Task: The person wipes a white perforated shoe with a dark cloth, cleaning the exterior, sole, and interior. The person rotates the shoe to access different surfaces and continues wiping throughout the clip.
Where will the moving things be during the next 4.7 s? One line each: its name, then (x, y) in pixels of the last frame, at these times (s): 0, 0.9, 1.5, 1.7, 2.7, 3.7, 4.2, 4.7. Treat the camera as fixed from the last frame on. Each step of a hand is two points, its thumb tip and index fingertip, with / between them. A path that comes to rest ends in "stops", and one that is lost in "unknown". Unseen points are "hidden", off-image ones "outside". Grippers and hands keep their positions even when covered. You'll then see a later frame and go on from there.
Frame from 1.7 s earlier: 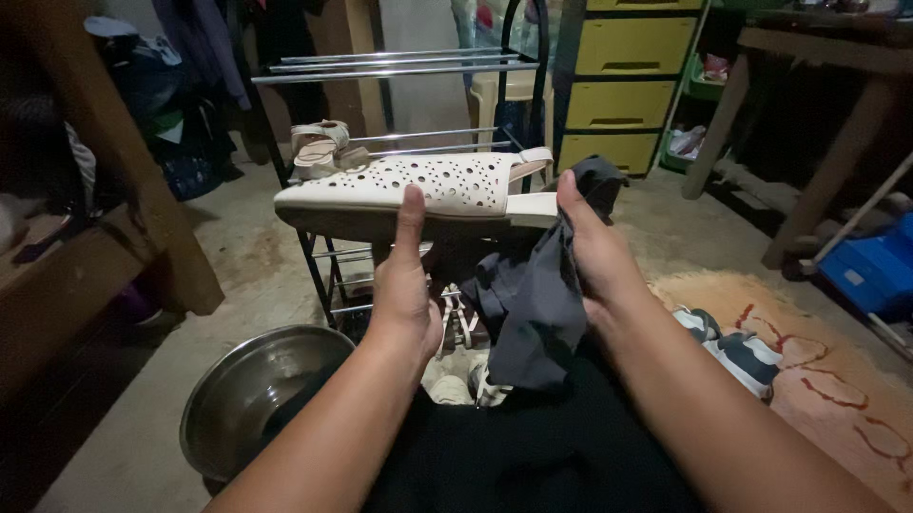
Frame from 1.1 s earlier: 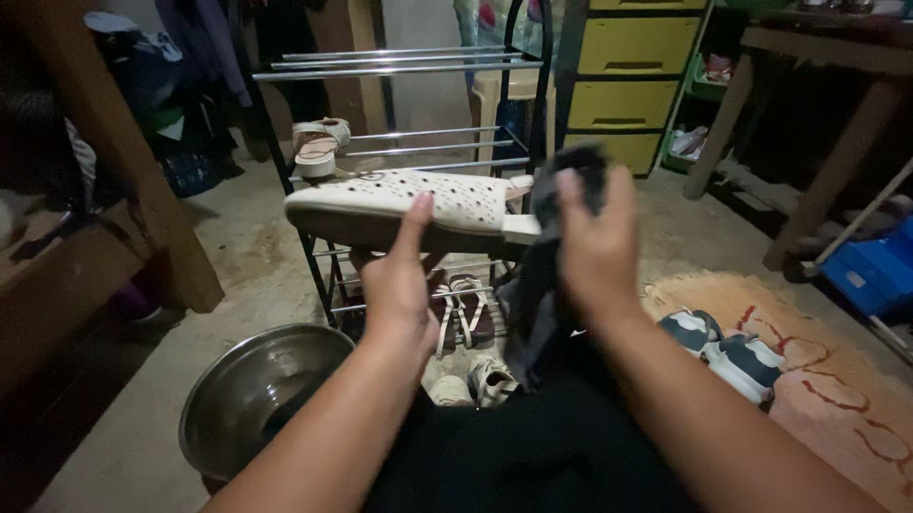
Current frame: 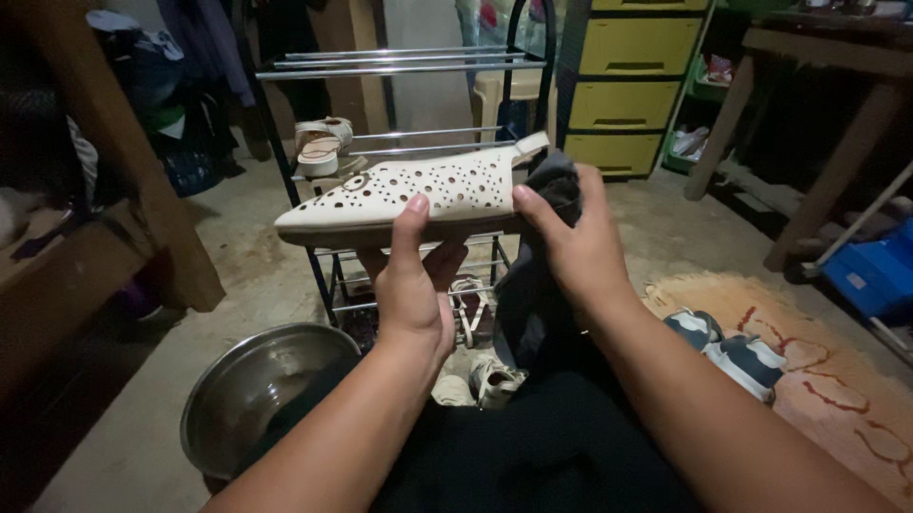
white perforated slingback shoe: (422, 197) (435, 193) (433, 193) (441, 195) (473, 186) (477, 153) (401, 202) (378, 202)
dark gray cloth: (536, 271) (552, 273) (539, 271) (547, 294) (567, 321) (562, 321) (561, 364) (525, 339)
left hand: (418, 209)/(404, 201) (431, 212)/(437, 200) (414, 215)/(424, 201) (419, 214)/(429, 200) (408, 208)/(443, 197) (504, 236)/(465, 234) (441, 204)/(452, 219) (451, 207)/(453, 207)
right hand: (522, 194)/(545, 181) (595, 168)/(569, 210) (566, 169)/(557, 213) (606, 170)/(571, 206) (615, 160)/(538, 201) (602, 170)/(557, 201) (505, 197)/(516, 232) (494, 239)/(482, 209)

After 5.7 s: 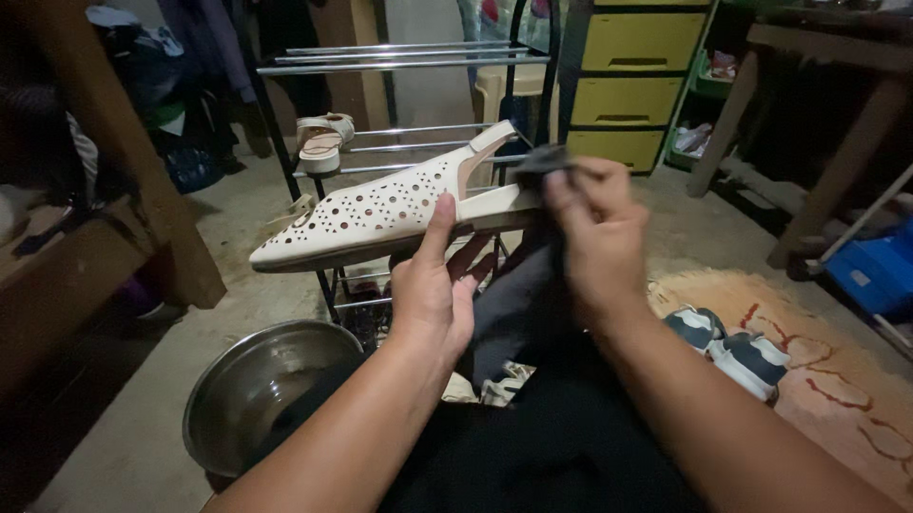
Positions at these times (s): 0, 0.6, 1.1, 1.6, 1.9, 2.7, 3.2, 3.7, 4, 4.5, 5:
white perforated slingback shoe: (404, 207) (408, 218) (425, 186) (497, 153) (505, 169) (486, 197) (462, 174) (441, 169) (460, 176) (465, 190) (462, 193)
dark gray cloth: (525, 285) (519, 299) (510, 317) (540, 308) (533, 288) (513, 311) (507, 314) (503, 325) (505, 325) (505, 330) (503, 335)
left hand: (443, 205)/(456, 210) (444, 213)/(462, 210) (454, 194)/(467, 197) (535, 250)/(521, 298) (491, 201)/(518, 217) (472, 221)/(492, 216) (443, 210)/(464, 196) (428, 209)/(450, 197) (442, 216)/(470, 205) (454, 213)/(480, 204) (447, 219)/(475, 215)
right hand: (548, 188)/(541, 185) (557, 186)/(519, 202) (536, 208)/(494, 222) (555, 185)/(545, 187) (519, 216)/(540, 184) (538, 194)/(527, 162) (528, 214)/(502, 195) (501, 241)/(484, 213) (507, 228)/(495, 194) (500, 225)/(488, 188) (495, 235)/(478, 203)

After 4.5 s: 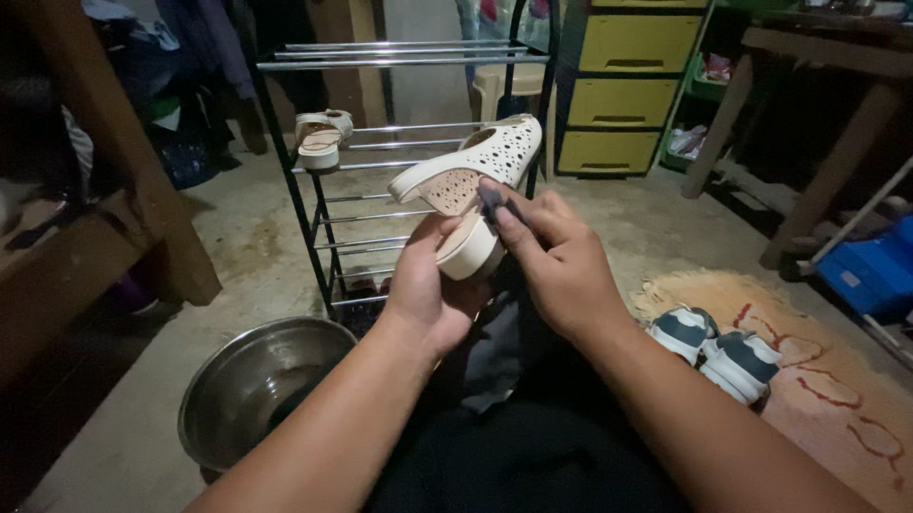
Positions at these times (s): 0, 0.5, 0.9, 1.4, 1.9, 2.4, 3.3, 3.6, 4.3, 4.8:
white perforated slingback shoe: (464, 185) (461, 188) (436, 185) (445, 182) (455, 181) (475, 188) (441, 166) (469, 173) (450, 169) (436, 163)
dark gray cloth: (502, 325) (500, 331) (501, 336) (500, 330) (502, 325) (511, 314) (489, 353) (507, 341) (492, 347) (492, 385)
left hand: (452, 208)/(478, 199) (445, 214)/(473, 210) (430, 211)/(459, 211) (434, 211)/(468, 198) (438, 211)/(458, 199) (457, 213)/(478, 206) (410, 200)/(414, 182) (441, 206)/(446, 189) (413, 201)/(424, 180) (389, 194)/(418, 178)
right hand: (498, 220)/(486, 183) (494, 230)/(477, 198) (481, 250)/(469, 212) (498, 236)/(488, 222) (498, 227)/(494, 202) (516, 220)/(515, 199) (465, 260)/(459, 223) (487, 223)/(499, 191) (477, 256)/(459, 225) (486, 330)/(448, 290)

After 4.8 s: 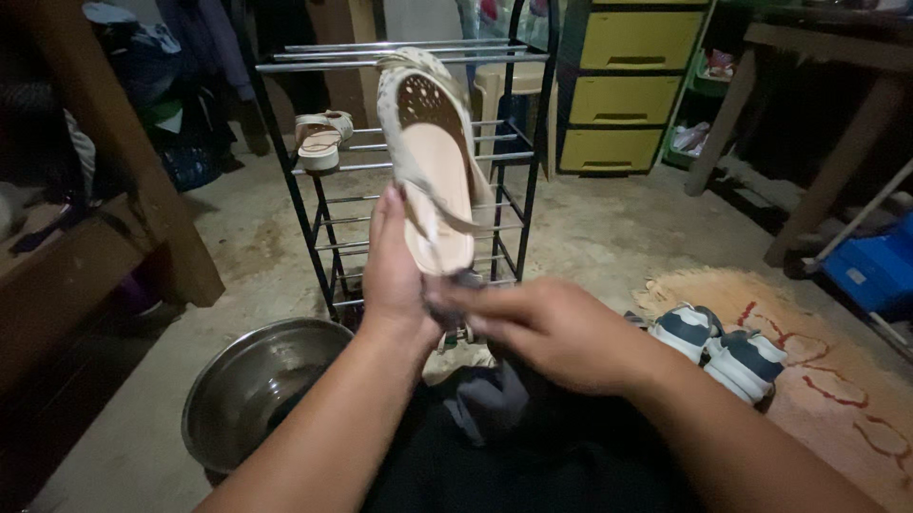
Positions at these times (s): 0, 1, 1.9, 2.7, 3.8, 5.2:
white perforated slingback shoe: (432, 164) (523, 183) (527, 168) (511, 206) (472, 250) (487, 249)
dark gray cloth: (491, 385) (632, 254) (583, 325) (592, 359) (483, 203) (503, 237)
left hand: (386, 195)/(415, 179) (480, 226)/(499, 197) (499, 244)/(499, 192) (451, 235)/(495, 215) (418, 208)/(498, 194) (426, 195)/(508, 200)
right hand: (485, 330)/(446, 291) (619, 124)/(680, 72) (539, 164)/(540, 136) (504, 217)/(500, 165) (493, 254)/(486, 223) (533, 245)/(511, 245)

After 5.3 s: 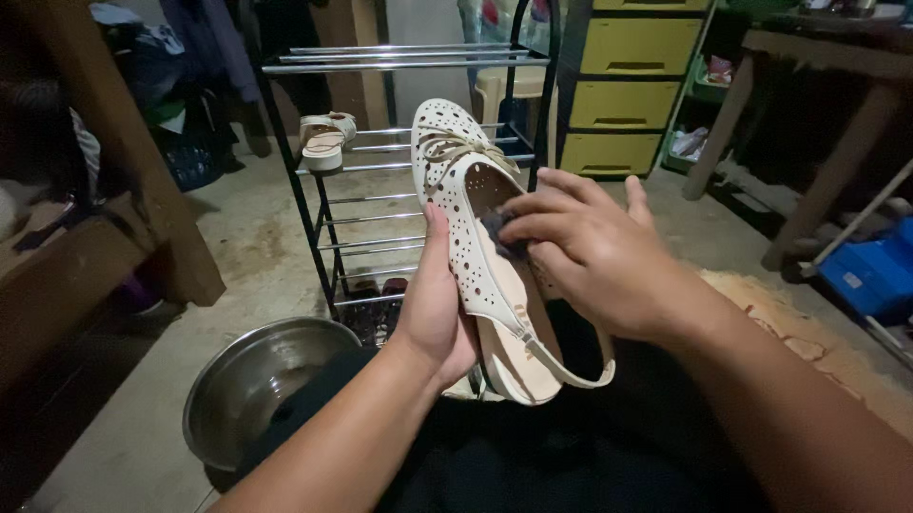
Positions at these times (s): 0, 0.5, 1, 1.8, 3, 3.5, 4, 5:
white perforated slingback shoe: (485, 249) (486, 255) (498, 259) (499, 264) (486, 277) (476, 277) (488, 299) (482, 300)
dark gray cloth: (499, 228) (501, 196) (508, 209) (516, 257) (486, 267) (457, 260) (463, 250) (587, 243)
left hand: (429, 213)/(514, 211) (435, 216)/(514, 210) (443, 203)/(526, 204) (442, 214)/(526, 224) (474, 216)/(417, 190) (439, 211)/(449, 185) (453, 219)/(462, 184) (465, 227)/(437, 195)
right hand: (536, 246)/(508, 233) (525, 239)/(514, 215) (530, 268)/(514, 221) (544, 271)/(520, 261) (508, 300)/(497, 260) (488, 318)/(442, 277) (485, 266)/(474, 246) (480, 279)/(482, 239)

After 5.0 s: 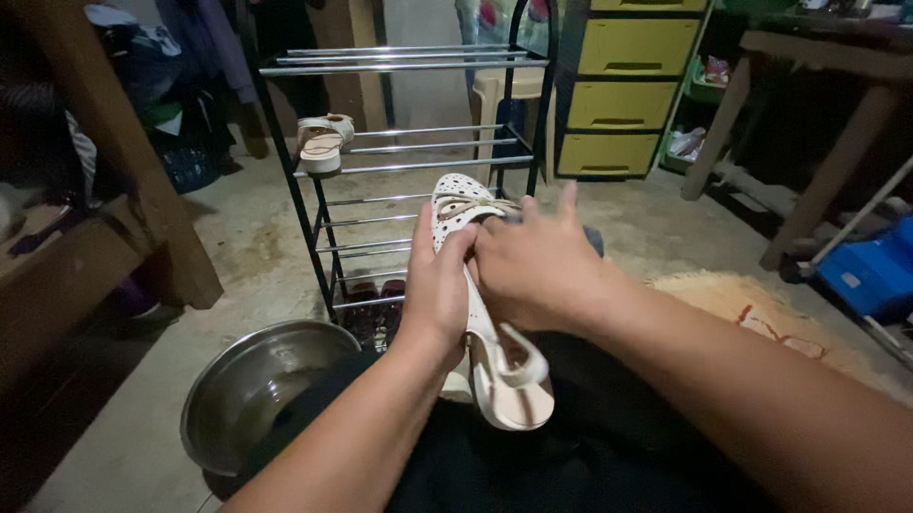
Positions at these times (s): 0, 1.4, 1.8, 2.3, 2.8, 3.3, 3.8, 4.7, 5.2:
white perforated slingback shoe: (482, 299) (483, 306) (483, 302) (482, 312) (482, 317) (480, 314) (480, 305) (491, 323) (485, 316)
dark gray cloth: (588, 242) (458, 257) (599, 256) (610, 263) (563, 237) (524, 215) (505, 221) (473, 232) hidden
left hand: (465, 227)/(437, 194) (437, 223)/(436, 205) (417, 208)/(477, 200) (402, 198)/(482, 197) (414, 206)/(490, 207) (403, 204)/(492, 201) (407, 201)/(482, 194) (406, 214)/(487, 206) (405, 210)/(478, 199)
right hand: (480, 278)/(482, 238) (489, 319)/(463, 286) (471, 275)/(463, 250) (466, 300)/(453, 260) (472, 301)/(454, 238) (459, 280)/(453, 259) (485, 287)/(479, 235) (474, 277)/(455, 262) (486, 296)/(478, 248)

